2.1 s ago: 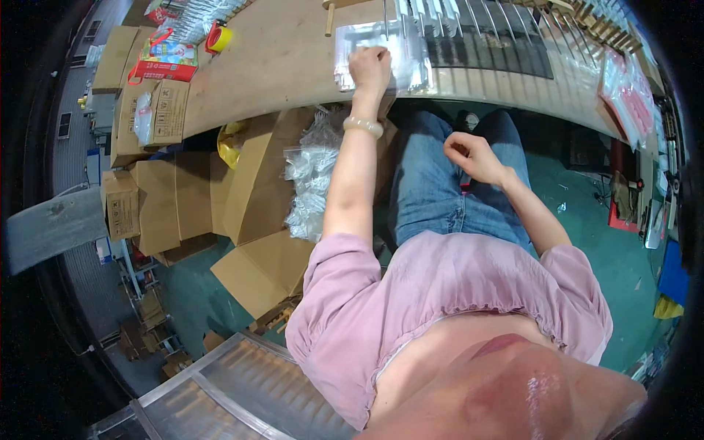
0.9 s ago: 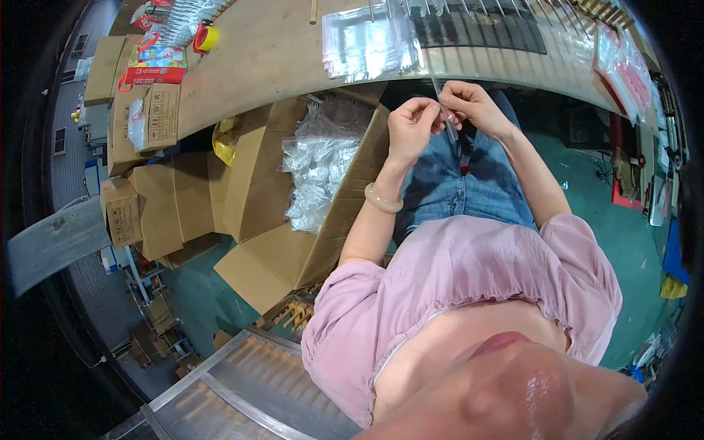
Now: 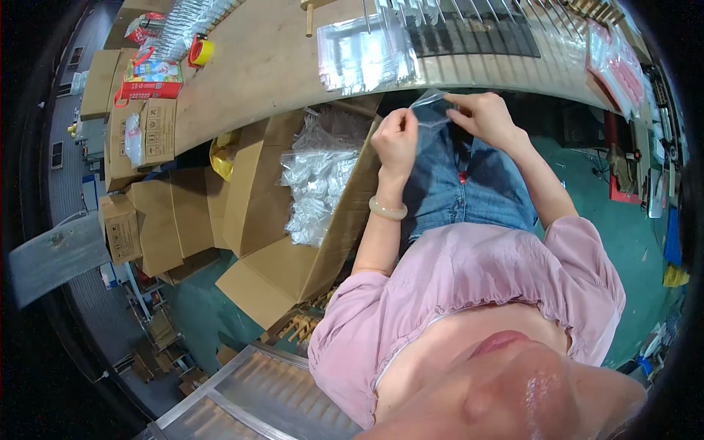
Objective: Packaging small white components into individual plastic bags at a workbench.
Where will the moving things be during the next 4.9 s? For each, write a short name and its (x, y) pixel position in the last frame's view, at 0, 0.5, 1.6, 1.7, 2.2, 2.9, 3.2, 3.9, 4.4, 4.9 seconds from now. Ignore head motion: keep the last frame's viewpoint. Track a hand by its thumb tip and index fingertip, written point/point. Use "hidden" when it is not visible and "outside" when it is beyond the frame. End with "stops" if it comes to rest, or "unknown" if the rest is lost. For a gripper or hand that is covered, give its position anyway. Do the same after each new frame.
clear zip bag: (429, 113) (420, 136) (461, 124) (462, 127) (452, 128) (439, 129) (425, 141) (423, 156) hidden hidden
bunch of small white components: (424, 10) outside (464, 118) (467, 125) (455, 129) (437, 134) (422, 145) (422, 159) hidden hidden
left hand: (412, 110)/(410, 111) (395, 135)/(393, 133) (448, 117)/(448, 113) (449, 114)/(450, 111) (455, 127)/(454, 122) (414, 131)/(410, 118) (404, 140)/(405, 135) (407, 150)/(408, 150) (320, 110)/(314, 106) (369, 78)/(367, 74)
right hand: (457, 106)/(453, 85) outside (474, 128)/(457, 113) (479, 130)/(459, 114) (485, 117)/(468, 112) (470, 116)/(471, 115) (458, 134)/(458, 130) (436, 151)/(438, 147) (451, 139)/(456, 138) (423, 118)/(422, 117)

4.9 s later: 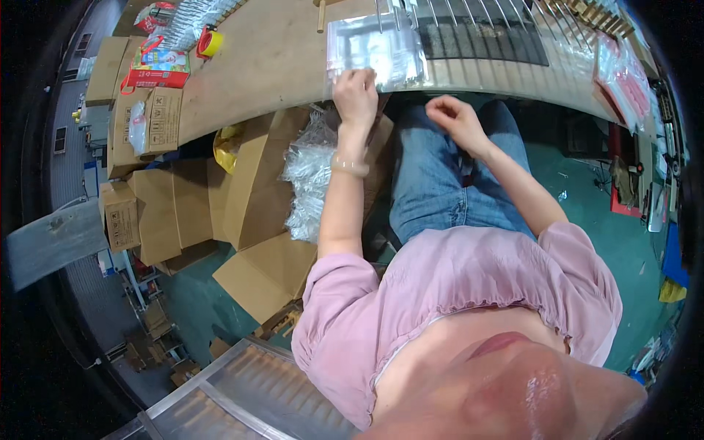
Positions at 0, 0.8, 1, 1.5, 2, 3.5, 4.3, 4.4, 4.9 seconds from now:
clear zip bag: (372, 55) (423, 117) (426, 112) (418, 118) (400, 124) (430, 121) (435, 125) (433, 128) (425, 126)
bunch of small white components: (404, 7) (404, 7) (404, 5) (404, 3) outside (435, 116) (435, 128) (432, 130) (424, 132)
left hand: (374, 76)/(373, 72) (421, 115)/(421, 112) (423, 108)/(426, 108) (402, 107)/(400, 106) (387, 121)/(385, 119) (415, 112)/(416, 111) (423, 121)/(422, 118) (420, 136)/(419, 130) (399, 125)/(398, 115)
right hand: (427, 118)/(426, 117) (424, 115)/(426, 118) (433, 107)/(431, 103) (435, 111)/(422, 92) (397, 21)/(401, 2) (449, 129)/(436, 118) (458, 110)/(444, 105) (458, 113)/(450, 110) (456, 110)/(454, 106)

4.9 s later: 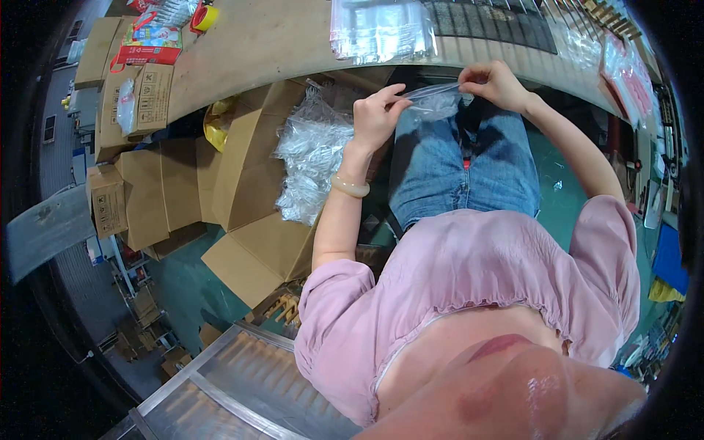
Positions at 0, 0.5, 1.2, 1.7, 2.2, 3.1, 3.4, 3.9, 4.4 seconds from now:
clear zip bag: (432, 102) (427, 116) (386, 117) hidden hidden hidden hidden hidden hidden
bunch of small white components: (432, 108) (424, 120) (389, 130) hidden hidden hidden hidden hidden hidden
wooden rack with metal pegs: (492, 3) (492, 3) (492, 3) outside hidden hidden hidden hidden hidden
left hand: (406, 100)/(405, 90) (404, 109)/(406, 107) (358, 120)/(356, 116) outside unknown
right hand: (464, 89)/(462, 85) (456, 104)/(456, 102) (473, 100)/(476, 97) (460, 108)/(463, 109) (524, 27)/(527, 4) unknown

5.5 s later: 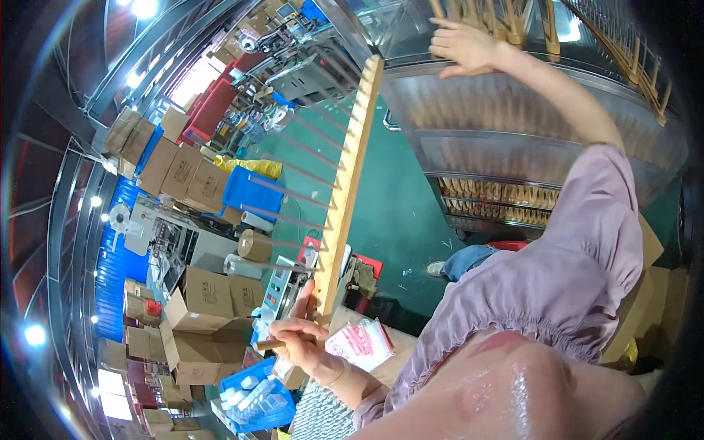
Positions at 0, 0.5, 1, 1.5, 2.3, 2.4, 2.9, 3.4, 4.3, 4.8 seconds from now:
wooden rack with metal pegs: (341, 192) (436, 179) (368, 166) (452, 33) (466, 11) (462, 15) (432, 30) (476, 36) hidden hidden
wooden rack with metal pegs: (550, 27) (552, 31) (554, 34) (563, 36) (560, 31) (560, 31) (560, 31) (560, 31) hidden hidden
group of wooden peg racks: (487, 20) (514, 25) (514, 25) (514, 25) (514, 25) (514, 25) (514, 25) (514, 25) hidden hidden
left hand: (272, 340)/(297, 327) (278, 301)/(308, 288) (283, 283)/(307, 278) (434, 34)/(441, 40) (488, 19)/outside (490, 20)/outside (414, 69)/(390, 59) (382, 206)/(375, 199) (366, 236)/(364, 236) (410, 287)/(406, 287)
right hand: (437, 77)/(435, 53) (535, 44)/(542, 28) (551, 34)/(560, 28) (563, 37)/(559, 21) unknown

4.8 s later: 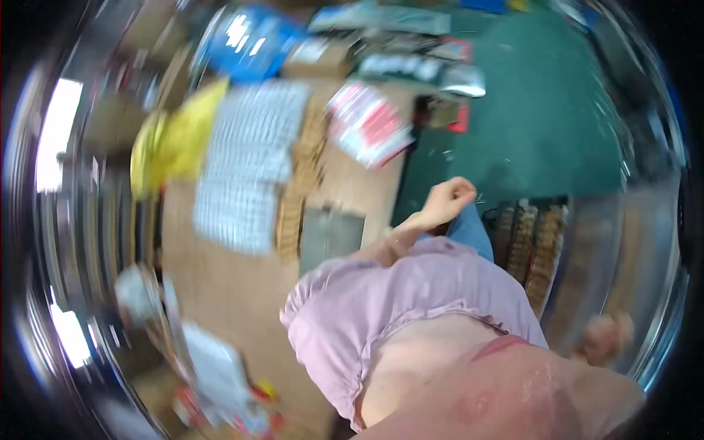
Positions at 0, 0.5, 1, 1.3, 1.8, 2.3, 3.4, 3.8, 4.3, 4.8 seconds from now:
wooden peg rack loaded with white components: hidden (251, 250) (232, 252) (229, 290) (255, 384) (348, 294) (326, 258) (300, 257) (301, 255) (308, 262)
clear zip bag: hidden hidden hidden hidden hidden hidden hidden hidden (333, 312) (351, 282)
left hand: (470, 194)/(468, 188) (281, 267)/(272, 269) (254, 270)/(254, 273) (237, 333)/(238, 331) outside (321, 403)/(324, 398) (330, 317)/(331, 310) (310, 322)/(311, 313) (348, 295)/(322, 306) (373, 282)/(368, 278)
right hand: (600, 273)/(609, 266) (365, 210)/(360, 212) (414, 218)/(410, 217) (401, 246)/(396, 247) (282, 302)/(261, 303) (347, 196)/(344, 190) (357, 196)/(360, 190) (332, 202)/(334, 196) (333, 202)/(332, 197) (381, 238)/(378, 233)

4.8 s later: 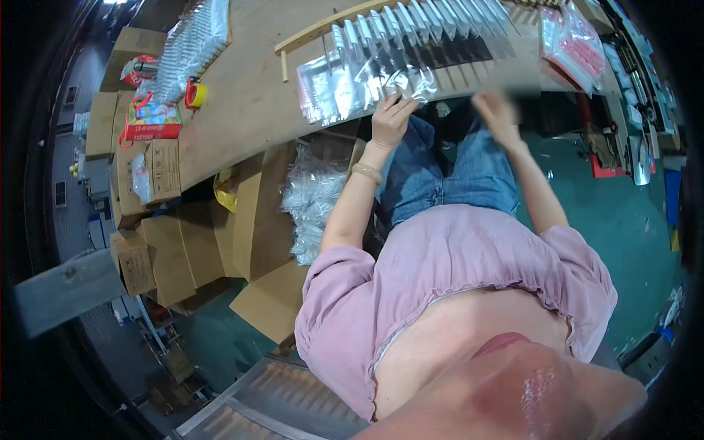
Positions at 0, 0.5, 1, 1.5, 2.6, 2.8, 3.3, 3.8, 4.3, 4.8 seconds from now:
clear zip bag: (398, 85) (450, 128) (421, 134) (458, 128) (452, 139) (446, 131) (459, 123) (460, 134) (456, 136) (439, 130)
bunch of small white components: (484, 11) (484, 11) hidden hidden (499, 10) (499, 15) (472, 128) (459, 135) (449, 142) (431, 138)
left hand: (412, 113)/(415, 102) (401, 114)/(406, 112) (385, 126)/(372, 126) (459, 132)/(455, 129) (435, 130)/(432, 128) (433, 129)/(431, 126) (448, 120)/(448, 115) (452, 128)/(451, 124) (443, 126)/(443, 125) (420, 137)/(422, 131)
right hand: (478, 93)/(480, 89) (466, 119)/(452, 125) (447, 134)/(445, 136) (457, 122)/(459, 130) (470, 11)/(486, 0) (476, 25)/(487, 15) (477, 133)/(466, 113) (481, 138)/(462, 124) (475, 129)/(455, 121) (468, 121)/(460, 116)

